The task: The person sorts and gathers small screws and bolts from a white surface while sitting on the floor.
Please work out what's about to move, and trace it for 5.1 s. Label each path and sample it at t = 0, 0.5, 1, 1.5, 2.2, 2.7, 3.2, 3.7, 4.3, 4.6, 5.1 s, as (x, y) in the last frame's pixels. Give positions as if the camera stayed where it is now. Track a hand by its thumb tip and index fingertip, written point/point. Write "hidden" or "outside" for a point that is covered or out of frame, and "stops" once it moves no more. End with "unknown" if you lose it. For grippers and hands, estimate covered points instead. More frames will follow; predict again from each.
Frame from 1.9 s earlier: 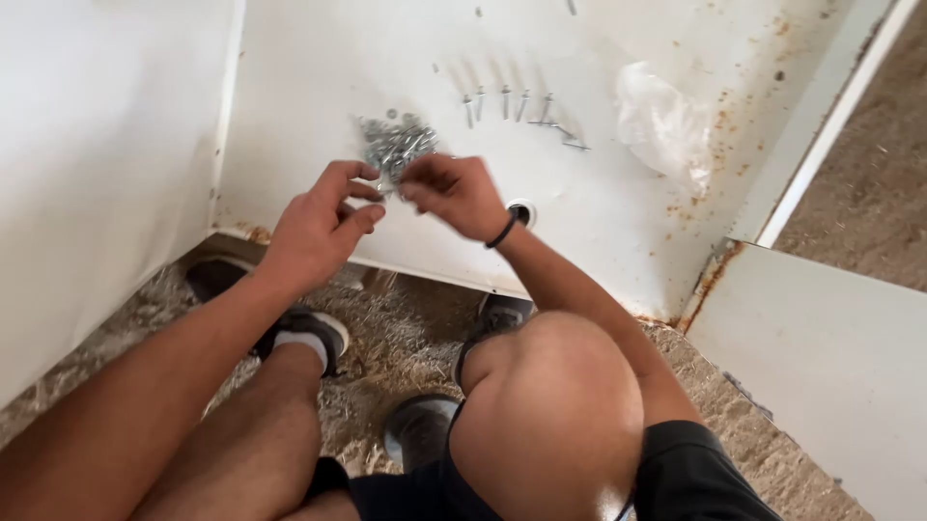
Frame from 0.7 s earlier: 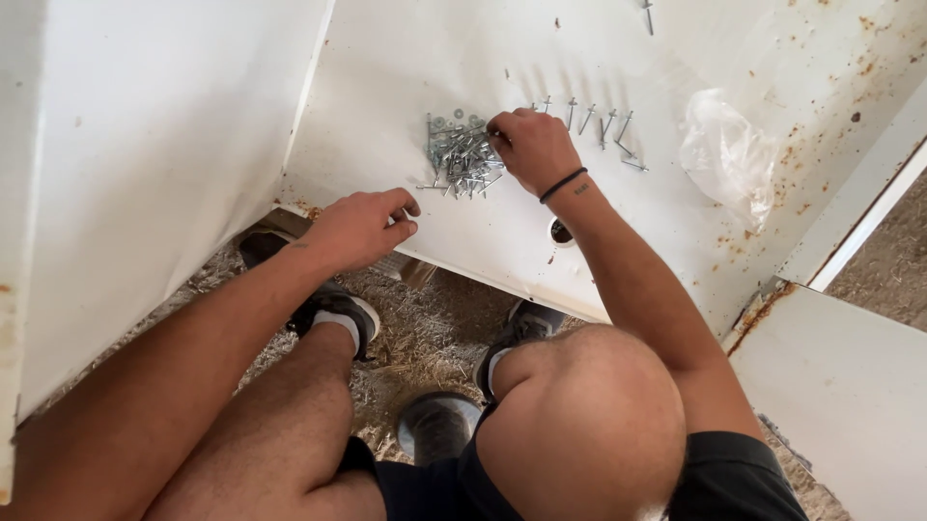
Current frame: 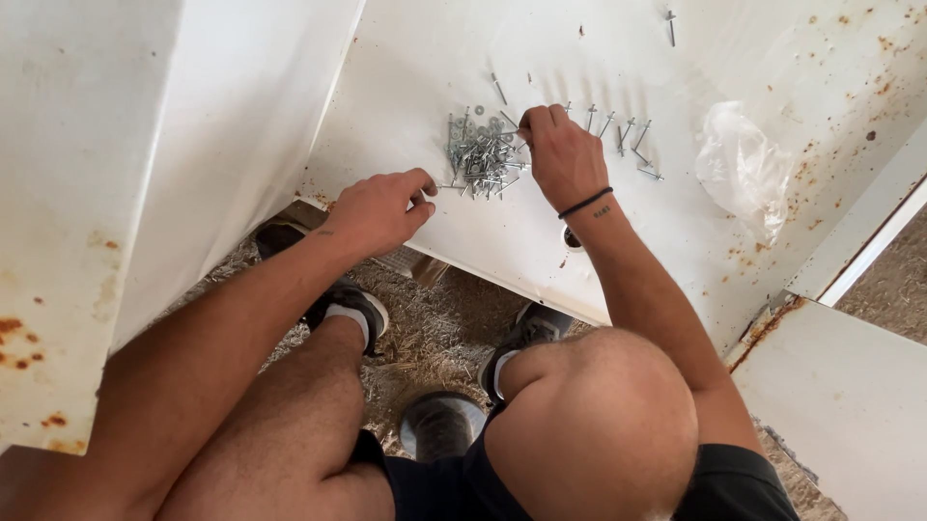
silver rivet: (513, 132) (448, 206) (431, 214) (434, 206) (450, 196) (451, 217) (543, 190) (654, 158) stops
silver rivet: hidden (526, 141) (526, 141) (526, 141) (526, 141) (526, 141) (526, 141) (526, 141) (526, 141) (526, 142) (461, 205)
left hand: (425, 208)/(429, 195) (445, 229)/(448, 209) (427, 224)/(439, 221) (432, 216)/(441, 208) (445, 202)/(451, 201) (444, 219)/(441, 218) (457, 224)/(451, 208) (437, 231)/(425, 223) (429, 233)/(423, 225) (421, 232)/(419, 224) (460, 217)/(464, 192)
right hand: (523, 128)/(532, 129) (454, 201)/(457, 191) (506, 132)/(500, 123) (507, 126)/(511, 125) (457, 198)/(457, 188) (452, 224)/(455, 208) (532, 196)/(536, 183) (679, 144)/(664, 152) (604, 153)/(600, 138) (538, 153)/(534, 138) (469, 212)/(469, 207)

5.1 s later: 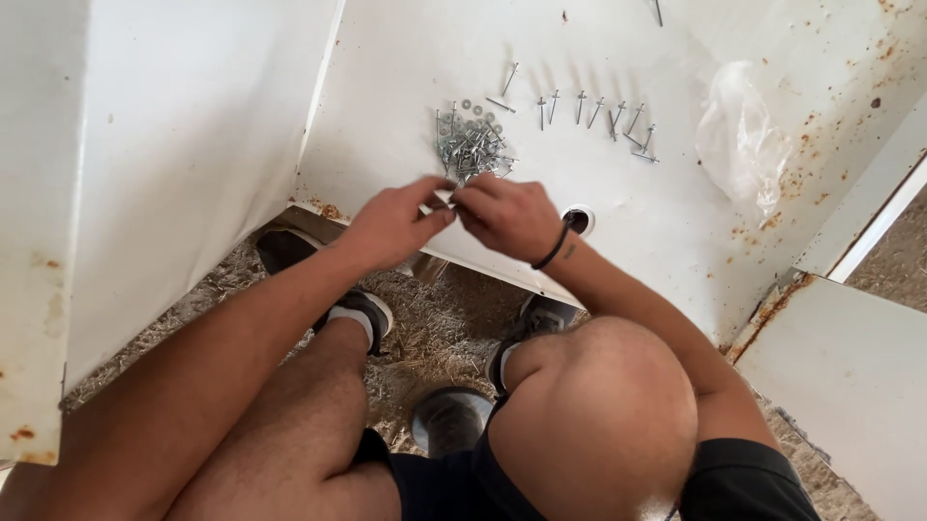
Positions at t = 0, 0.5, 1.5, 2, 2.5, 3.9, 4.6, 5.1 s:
silver rivet: (452, 203) (432, 213) (455, 263) (486, 328) (535, 377) (538, 361) (539, 364) (546, 361)
left hand: (452, 214)/(455, 190) (428, 218)/(440, 215) (476, 195)/(480, 189) (474, 335)/(496, 291) (513, 350)/(533, 328) (519, 365)/(532, 341) (527, 365)/(538, 352) (517, 356)/(522, 309)
right hand: (462, 209)/(461, 204) (504, 135)/(499, 128) (526, 183)/(531, 168) (515, 344)/(533, 322) (539, 415)/(547, 396) (547, 370)/(554, 327) (575, 373)/(561, 341) (588, 349)/(592, 345)

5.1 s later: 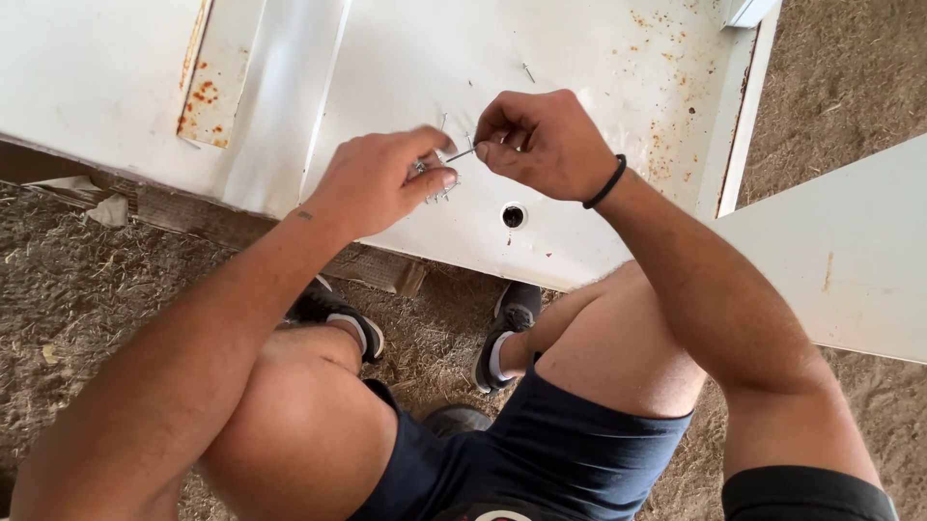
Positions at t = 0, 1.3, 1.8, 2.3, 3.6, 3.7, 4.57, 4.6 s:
silver rivet: (461, 153) (492, 177) (493, 179) (492, 180) (490, 185) (490, 185) (510, 135) (514, 130)
left hand: (451, 176)/(450, 155) (396, 222)/(392, 202) stops
right hand: (484, 150)/(484, 143) (498, 172)/(495, 168) (502, 172)/(499, 170) (500, 174)/(496, 171) (498, 177)/(496, 174) (498, 177)/(496, 174) (520, 126)/(520, 126) (524, 120)/(524, 120)

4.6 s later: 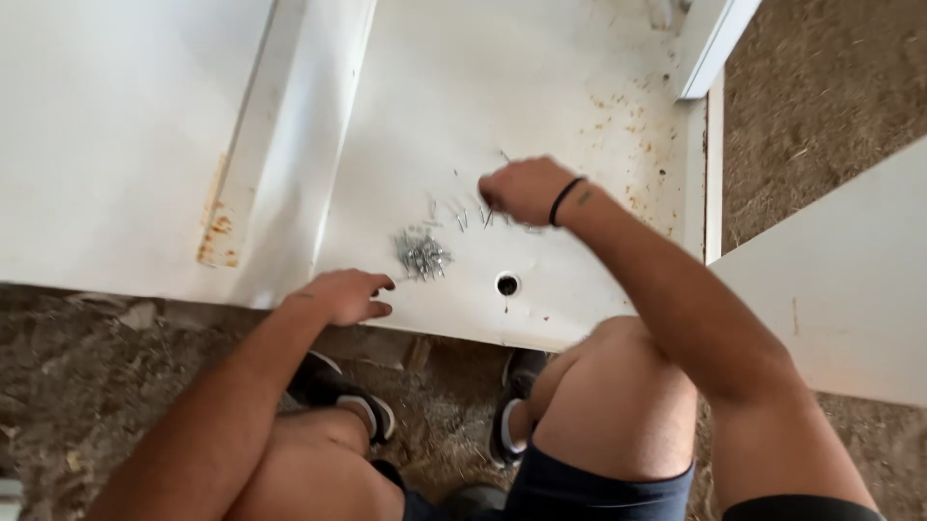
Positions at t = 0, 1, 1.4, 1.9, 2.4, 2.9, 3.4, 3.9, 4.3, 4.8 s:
silver rivet: (488, 216) (528, 209) (520, 211) stops
silver rivet: hidden hidden (448, 242) (393, 259) (379, 256) (370, 246) (395, 245) (400, 234) (429, 246) (480, 232)
left hand: (391, 308)/(390, 290) (377, 354)/(375, 342) (379, 346)/(380, 335) (397, 286)/(399, 270) (387, 284)/(394, 279) (382, 274)/(388, 265) (404, 270)/(404, 264) (411, 264)/(407, 255) (428, 271)/(420, 257) (409, 297)/(411, 292)
right hand: (498, 205)/(499, 205) (532, 200)/(532, 201) (457, 257)/(454, 246) (410, 285)/(413, 282) (435, 230)/(436, 228) (415, 248)/(419, 242) (414, 262)/(410, 269) (419, 260)/(414, 255) (443, 259)/(441, 257) (495, 234)/(498, 234)

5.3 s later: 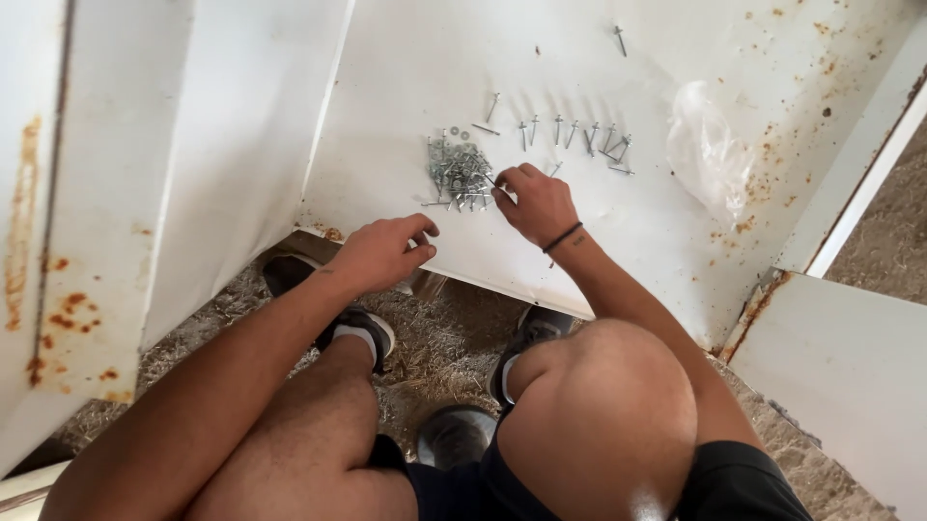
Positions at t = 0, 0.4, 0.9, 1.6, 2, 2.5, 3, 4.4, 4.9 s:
silver rivet: (492, 182) (434, 242) (418, 235) (438, 211) (439, 215) (438, 218) (502, 187) (542, 168) (542, 168)
left hand: (430, 252)/(433, 237) (429, 248)/(441, 236) (418, 247)/(425, 240) (429, 219)/(433, 214) (430, 223)/(435, 219) (433, 224)/(432, 218) (431, 256)/(433, 227) (519, 201)/(520, 147) (491, 160)/(488, 129)
right hand: (495, 193)/(501, 184) (446, 246)/(441, 240) (473, 141)/(480, 135) (456, 210)/(450, 206) (446, 215)/(448, 215) (444, 221)/(442, 214) (517, 189)/(521, 179) (607, 256)/(600, 249) (607, 257)/(598, 251)

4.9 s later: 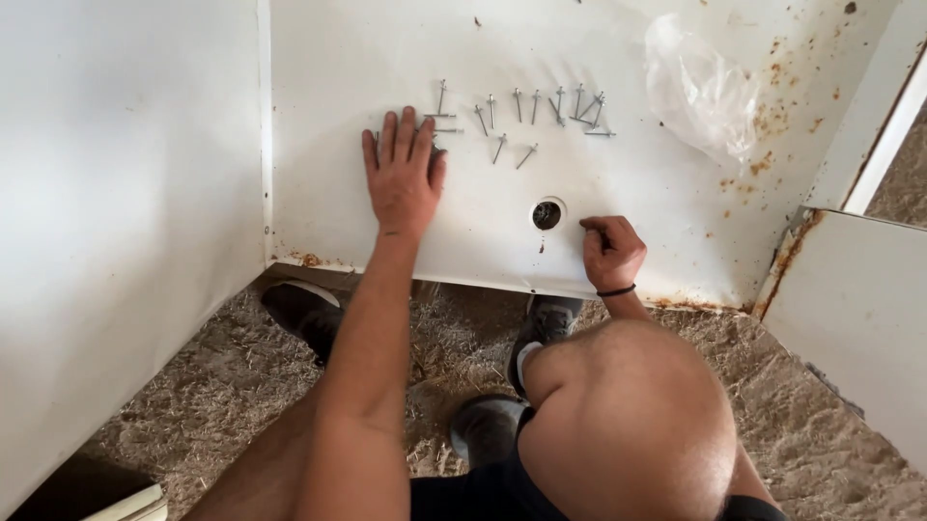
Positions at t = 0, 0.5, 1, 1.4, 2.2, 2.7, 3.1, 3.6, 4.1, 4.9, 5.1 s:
clear plastic bag: (700, 91) (700, 91) (700, 91) (700, 91) (700, 91) (700, 91) (700, 91) (700, 91) (709, 66) (486, 145) (485, 160)
bunch of silver rivets and washers: (407, 151) (409, 152) (411, 156) (405, 166) (393, 165) (384, 162) (375, 159) (361, 154) (411, 207) (384, 228) (411, 231)
left hand: (444, 150)/(432, 118) (455, 159)/(440, 122) (457, 163)/(452, 141) (432, 168)/(408, 130) (434, 159)/(419, 150) (439, 158)/(422, 150) (440, 158)/(420, 164) (344, 103)/(356, 141) (385, 171)/(400, 172) (373, 154)/(400, 180) (409, 156)/(436, 167)
right hand: (594, 228)/(583, 224) (594, 229)/(582, 226) (593, 229)/(581, 226) (592, 230)/(580, 227) (594, 231)/(581, 229) (594, 230)/(581, 227) (595, 231)/(582, 228) (606, 197)/(602, 191) (677, 58)/(678, 58) (506, 160)/(500, 151) (505, 170)/(498, 173)

